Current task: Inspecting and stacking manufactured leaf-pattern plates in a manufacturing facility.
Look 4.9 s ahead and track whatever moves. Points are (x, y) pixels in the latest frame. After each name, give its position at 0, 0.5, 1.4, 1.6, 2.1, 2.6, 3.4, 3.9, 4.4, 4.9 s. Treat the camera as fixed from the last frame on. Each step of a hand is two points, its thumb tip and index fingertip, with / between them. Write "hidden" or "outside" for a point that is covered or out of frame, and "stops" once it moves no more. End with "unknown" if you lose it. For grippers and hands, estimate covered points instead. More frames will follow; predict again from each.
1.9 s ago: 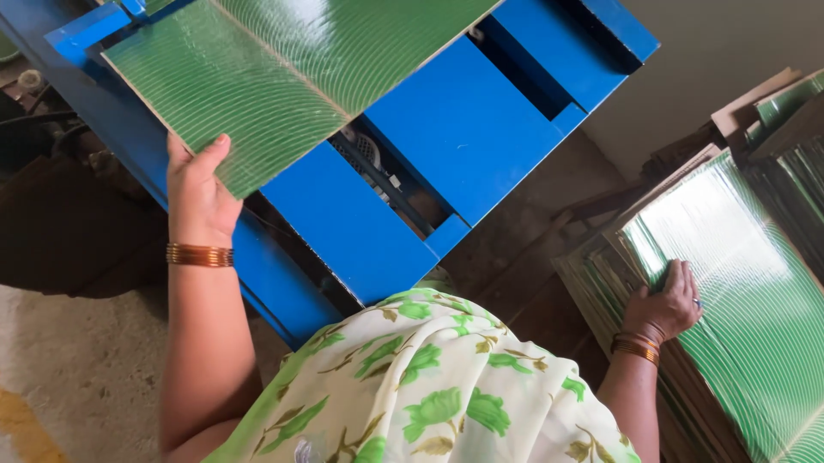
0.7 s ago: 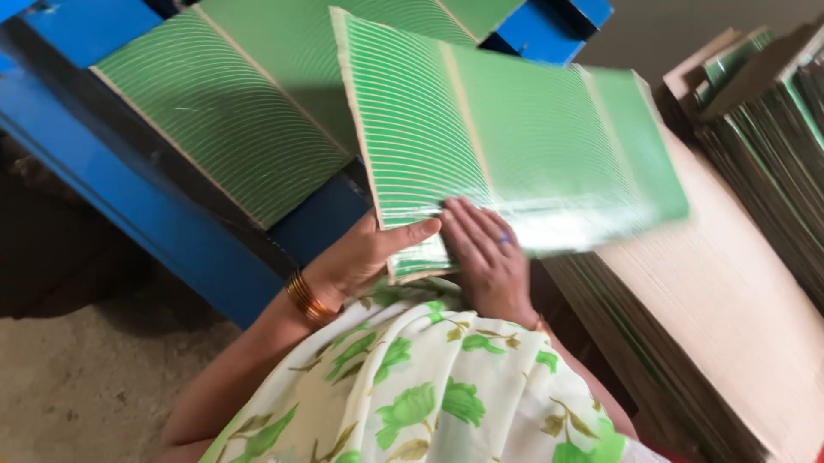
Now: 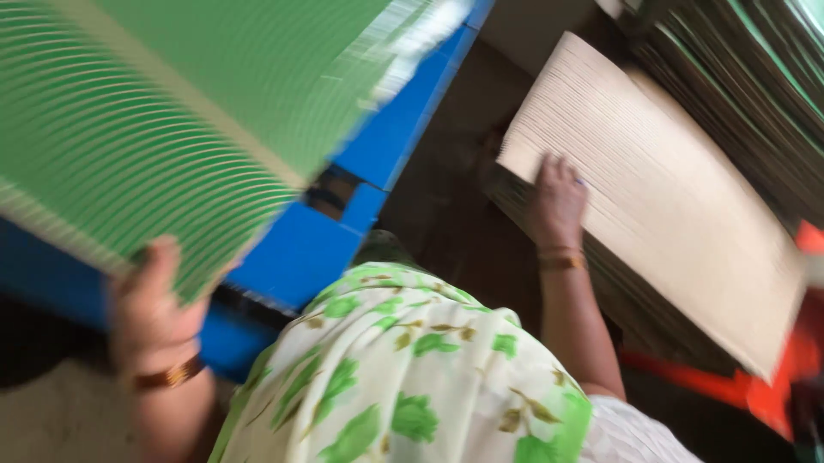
green leaf-pattern sheet: (219, 103) (306, 95) (321, 92) (322, 92) (323, 92) (283, 71) (73, 44) (191, 79) (139, 126) (139, 126)
green leaf-pattern sheet: (657, 199) (626, 149) (615, 143) (613, 144) (615, 152) (626, 166) (639, 176) (644, 170) (504, 155) (268, 62)
left hand: (173, 244)/(176, 220) (233, 251)/(237, 219) (232, 255)/(233, 212) (235, 256)/(234, 213) (234, 252)/(235, 215) (194, 248)/(197, 218) (45, 188)/outside (169, 218)/(126, 218) (330, 211)/(271, 128) (194, 166)/(180, 148)
right hand: (552, 188)/(550, 165) (564, 165)/(567, 155) (555, 177)/(564, 152) (557, 174)/(564, 153) (556, 174)/(562, 153) (553, 178)/(562, 153) (551, 173)/(562, 147) (562, 164)/(565, 144) (490, 221)/(463, 176) (665, 151)/(735, 114)

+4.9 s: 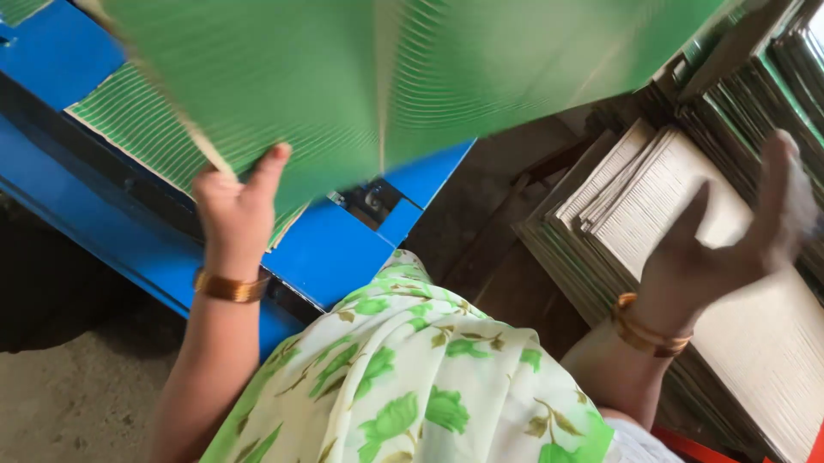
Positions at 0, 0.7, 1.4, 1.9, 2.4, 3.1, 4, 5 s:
green leaf-pattern sheet: (386, 71) (365, 142) (371, 140) (334, 131) (323, 131) (293, 79) (247, 83) outside
green leaf-pattern sheet: (734, 309) (734, 309) outside (606, 201) (608, 194) (635, 213) (643, 233) (336, 86)
left hand: (284, 153)/(276, 136) (229, 226)/(233, 226) (235, 246)/(237, 250) (248, 227)/(248, 211) (250, 234)/(247, 215) (188, 193)/(150, 156) (193, 172)/(101, 150) (276, 170)/(266, 155)
right hand: (701, 190)/(766, 163) (609, 245)/(604, 244) (557, 206)/(570, 176) (573, 232)/(624, 197) (579, 215)/(622, 188) (575, 213)/(621, 186) (581, 219)/(612, 195) (627, 209)/(739, 160)

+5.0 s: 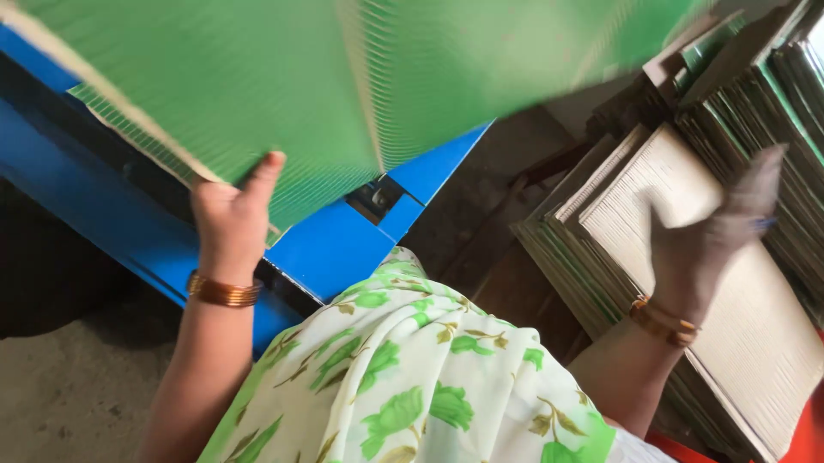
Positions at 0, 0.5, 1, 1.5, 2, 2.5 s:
green leaf-pattern sheet: (348, 77) (321, 106) (362, 108) (364, 123) (365, 126) (372, 136)
brown-backed sheet: (715, 302) (698, 264) (673, 225) (656, 205) stops
left hand: (281, 160)/(271, 145) (222, 198)/(217, 183) (237, 210)/(237, 199) (252, 216)/(252, 200) (248, 220)/(246, 200) (270, 263)/(242, 199)
right hand: (628, 212)/(740, 167) (597, 220)/(614, 201) (570, 214)/(600, 188) (577, 218)/(615, 192) (575, 221)/(614, 190) (571, 222)/(613, 191)

